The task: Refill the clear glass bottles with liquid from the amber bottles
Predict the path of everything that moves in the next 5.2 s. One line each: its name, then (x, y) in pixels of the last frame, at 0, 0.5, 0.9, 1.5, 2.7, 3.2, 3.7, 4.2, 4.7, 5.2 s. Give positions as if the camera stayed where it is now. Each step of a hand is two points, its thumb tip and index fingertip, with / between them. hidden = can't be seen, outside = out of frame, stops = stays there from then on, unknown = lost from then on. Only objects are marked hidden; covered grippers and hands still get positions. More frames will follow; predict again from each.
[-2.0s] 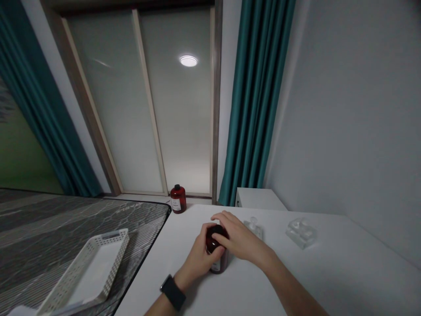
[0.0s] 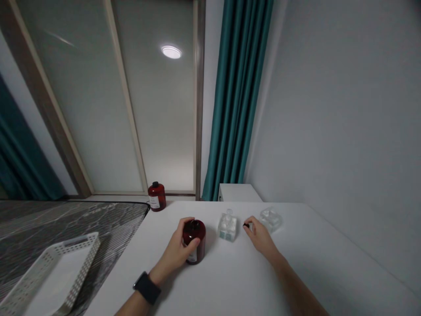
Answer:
amber bottle with white label: (194, 241) (194, 238) (190, 228) (188, 222) stops
square clear glass bottle: (228, 227) (228, 227) (227, 229) (212, 256) (210, 250) (213, 252) (214, 252) stops
clear pump top with tube: (229, 213) (229, 213) (228, 215) (213, 241) (209, 241) (214, 242) (215, 240) stops
left hand: (195, 238)/(194, 221) (195, 233)/(192, 217) (187, 223)/(184, 209) (194, 242)/(196, 228) (212, 246)/(211, 248) (212, 259)/(209, 246) (214, 260)/(211, 242) (217, 260)/(214, 244) (217, 263)/(215, 245) (218, 265)/(215, 245)
right hand: (245, 225)/(245, 226) (246, 222)/(243, 218) (229, 233)/(235, 212) (218, 268)/(210, 241) (209, 274)/(215, 230) (220, 263)/(219, 227) (217, 253)/(217, 227) (215, 252)/(218, 225) (215, 254)/(216, 225) (218, 252)/(219, 223)

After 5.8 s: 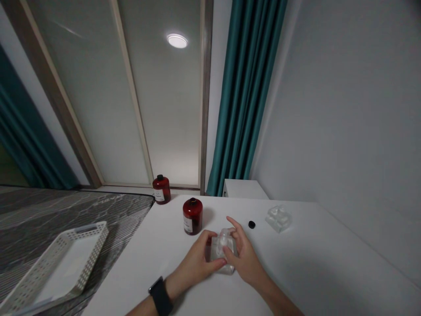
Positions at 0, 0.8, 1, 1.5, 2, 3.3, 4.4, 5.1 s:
clear pump top with tube: (226, 235) (239, 232) (241, 229) (244, 227) (242, 228) (242, 228) (261, 225) (262, 224)
right hand: (222, 246)/(226, 219) (238, 236)/(240, 219) (239, 234)/(242, 217) (239, 232)/(245, 214) (239, 231)/(245, 214) (236, 231)/(244, 213) (259, 228)/(255, 214) (258, 222)/(252, 217)

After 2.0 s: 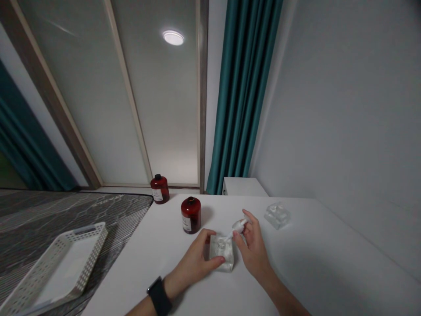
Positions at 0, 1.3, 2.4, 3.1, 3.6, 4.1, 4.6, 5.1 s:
amber bottle with white label: (191, 215) (191, 215) (191, 215) (191, 215) (191, 215) (190, 216) (189, 218) (204, 233)
square clear glass bottle: (222, 253) (222, 252) (221, 252) (221, 252) (221, 254) (219, 254) (220, 249) (227, 237)
clear pump top with tube: (239, 226) (239, 225) (260, 222) stops
left hand: (220, 260)/(218, 239) (220, 259)/(218, 238) (219, 257)/(218, 238) (219, 257)/(218, 238) (208, 243)/(210, 231) (190, 218)/(179, 201) (193, 221)/(181, 200) (206, 241)/(197, 212)
right hand: (237, 229)/(243, 211) (234, 229)/(241, 211) (258, 226)/(254, 211) (256, 219)/(250, 214) (231, 235)/(223, 230) (222, 264)/(215, 228) (220, 256)/(214, 231) (225, 240)/(224, 221)

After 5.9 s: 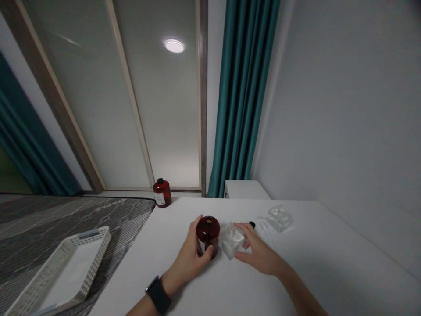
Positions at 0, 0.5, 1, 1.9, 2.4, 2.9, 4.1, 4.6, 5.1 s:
amber bottle with white label: (208, 237) (207, 238) (207, 239) (205, 238) (204, 243) (204, 244) (205, 246) (207, 248) (209, 248)
left hand: (209, 245)/(202, 216) (213, 246)/(202, 215) (213, 247)/(205, 220) (210, 250)/(205, 220) (207, 262)/(208, 227) (208, 264)/(208, 227) (209, 263)/(208, 229) (210, 267)/(210, 231) (213, 265)/(210, 231)

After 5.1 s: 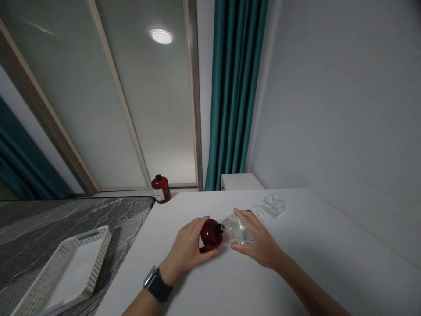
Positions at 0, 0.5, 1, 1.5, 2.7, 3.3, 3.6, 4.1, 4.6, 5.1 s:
square clear glass bottle: (237, 230) (237, 229) (236, 227) (236, 227) (236, 227) (236, 227) (235, 226) (234, 223) stops
right hand: (233, 244)/(233, 210) (234, 242)/(231, 208) (233, 241)/(228, 205) (232, 240)/(227, 205) (233, 240)/(226, 205) (234, 240)/(225, 204) (233, 239)/(224, 203) (232, 238)/(223, 201) (231, 237)/(220, 200) (229, 236)/(219, 200)

